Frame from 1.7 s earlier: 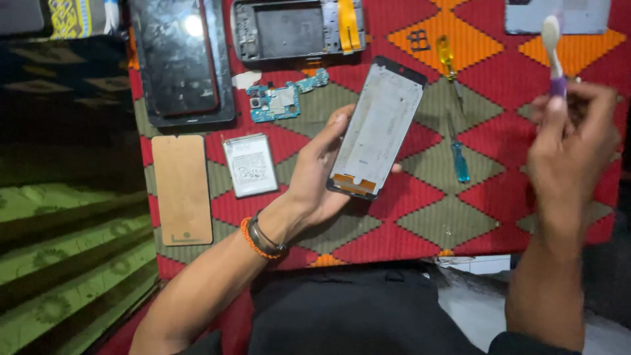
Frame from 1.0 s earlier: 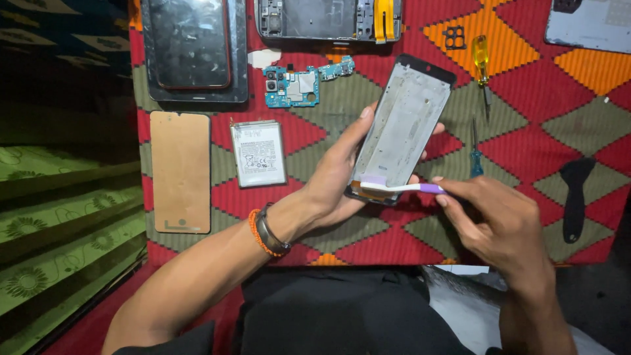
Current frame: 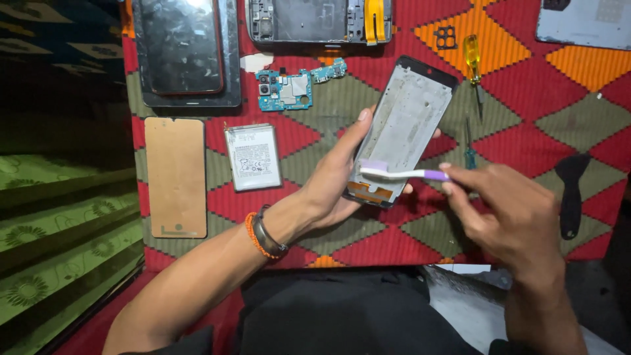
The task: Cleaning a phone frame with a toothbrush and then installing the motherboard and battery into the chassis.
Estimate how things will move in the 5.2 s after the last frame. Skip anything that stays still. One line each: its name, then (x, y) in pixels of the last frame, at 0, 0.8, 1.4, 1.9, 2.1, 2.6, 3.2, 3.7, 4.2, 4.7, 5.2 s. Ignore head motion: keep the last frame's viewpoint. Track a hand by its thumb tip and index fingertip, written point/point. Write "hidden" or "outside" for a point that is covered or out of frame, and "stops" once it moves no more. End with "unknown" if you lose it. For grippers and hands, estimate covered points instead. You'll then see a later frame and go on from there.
grey metal phone frame: (402, 131) (401, 131) (402, 133) (406, 141) (402, 144) (405, 138) (404, 140) (410, 147) stops
purple and white toothbrush: (435, 176) (465, 143) (460, 141) (455, 155) (482, 137) (483, 123) (490, 126) (484, 137) (468, 150) (451, 170) (454, 167)
left hand: (369, 113)/(420, 110) (369, 115)/(408, 104) (373, 115)/(414, 102) (376, 120)/(411, 108) (377, 119)/(412, 106) (377, 118)/(417, 105) (380, 121)/(417, 105) (384, 123)/(420, 110) (384, 127)/(419, 113) (385, 123)/(420, 113) (383, 126)/(414, 115)
right hand: (444, 185)/(446, 170) (478, 156)/(478, 147) (476, 148)/(476, 135) (475, 161)/(473, 144) (484, 155)/(482, 140) (497, 138)/(499, 125) (490, 147)/(492, 132) (487, 150)/(485, 134) (488, 153)/(484, 140) (481, 168)/(470, 151) (490, 170)/(469, 154)

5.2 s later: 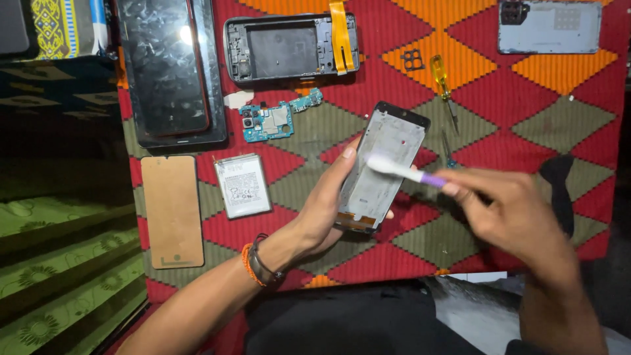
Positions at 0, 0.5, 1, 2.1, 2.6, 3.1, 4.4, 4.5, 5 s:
purple and white toothbrush: (433, 180) (432, 178) (447, 161) (429, 191) (470, 176) (477, 172) (470, 148) (435, 174) (448, 174)
left hand: (352, 151)/(386, 135) (355, 152)/(388, 139) (358, 150)/(393, 141) (352, 151)/(396, 150) (348, 147)/(388, 138) (349, 149)/(380, 138) (355, 154)/(391, 143) stops
right hand: (467, 181)/(445, 167) (460, 192)/(436, 177) (451, 186)/(441, 169) (445, 213)/(426, 197) (477, 201)/(454, 190) (490, 199)/(465, 188) (480, 177)/(458, 162) (472, 186)/(441, 171) (478, 181)/(458, 168)

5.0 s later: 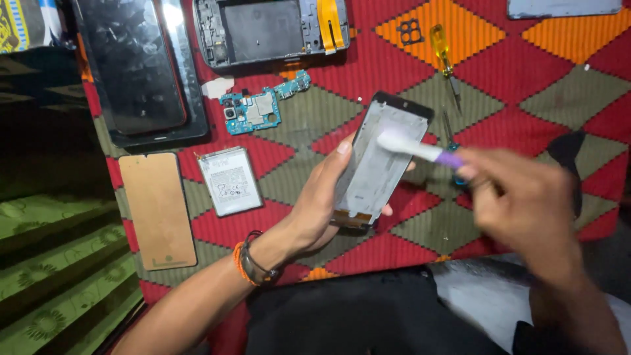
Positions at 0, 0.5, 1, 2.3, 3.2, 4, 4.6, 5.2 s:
purple and white toothbrush: (450, 159) (477, 153) (483, 156) (415, 211) (413, 209) (419, 199) (463, 156) (493, 144)
left hand: (347, 147)/(387, 130) (353, 146)/(393, 133) (353, 152)/(391, 134) (359, 157)/(392, 139) (354, 149)/(391, 139) stops
right hand: (482, 165)/(461, 152) (491, 156)/(482, 147) (506, 160)/(494, 150) (464, 213)/(429, 202) (476, 200)/(444, 184) (480, 197)/(449, 184) (497, 167)/(472, 151) (504, 185)/(477, 168)

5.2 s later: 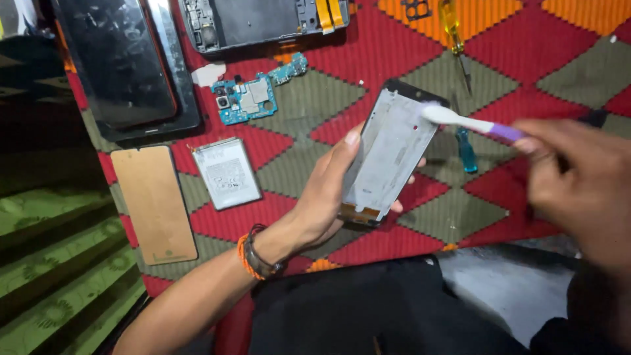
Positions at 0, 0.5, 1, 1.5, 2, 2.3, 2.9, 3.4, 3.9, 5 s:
purple and white toothbrush: (506, 132) (487, 172) (421, 217) (446, 190) (445, 185) (416, 212) (434, 179) (439, 170) (438, 176) (460, 155)
right hand: (517, 175)/(487, 158) (531, 165)/(508, 154) (484, 208)/(451, 204) (461, 209)/(442, 204) (453, 207)/(434, 200) (471, 218)/(429, 208) (493, 161)/(467, 150) (501, 159)/(473, 143) (496, 167)/(470, 146) (469, 157)/(467, 143)

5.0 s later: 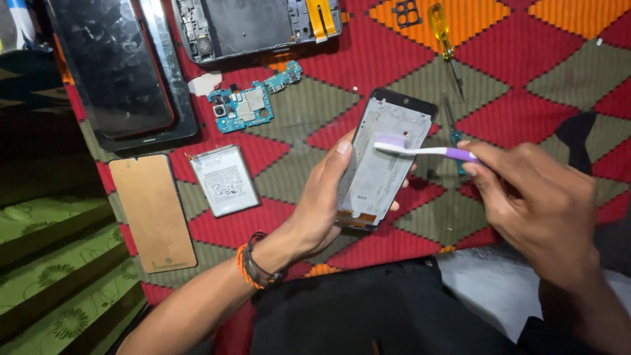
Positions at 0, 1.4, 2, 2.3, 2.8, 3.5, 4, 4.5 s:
grey metal phone frame: (386, 160) (388, 160) (389, 163) (389, 164) (363, 154) (344, 159) (347, 152) (340, 151)
purple and white toothbrush: (459, 155) (471, 145) (456, 167) (447, 180) (461, 170) (391, 176) (395, 170) (394, 166)
left hand: (351, 142)/(388, 127) (352, 145)/(385, 124) (353, 148)/(384, 127) (352, 145)/(382, 125) (338, 150)/(352, 120) (314, 162)/(302, 112) (317, 169)/(303, 119) (306, 177)/(305, 137)
right hand: (469, 157)/(467, 144) (476, 149)/(478, 140) (466, 174)/(464, 161) (469, 178)/(464, 160) (456, 187)/(444, 177) (399, 185)/(397, 169) (401, 178)/(397, 165) (410, 173)/(405, 161)

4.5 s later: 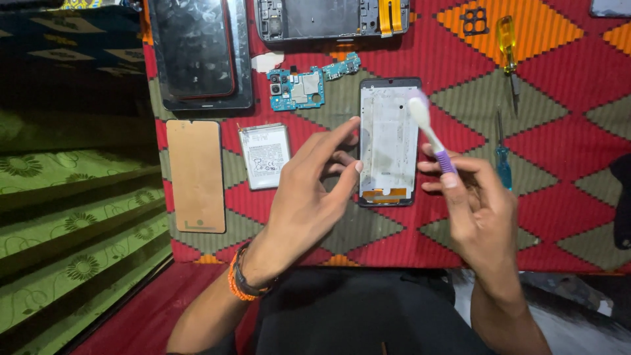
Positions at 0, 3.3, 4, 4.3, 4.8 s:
grey metal phone frame: (388, 142) (387, 141) (390, 142) (371, 142) (339, 140)
purple and white toothbrush: (445, 162) hidden (574, 147) stops
left hand: (351, 161)/(358, 122) (303, 158)/(279, 131) (407, 222)/(379, 161) (367, 209)/(354, 165) (332, 208)/(324, 172)

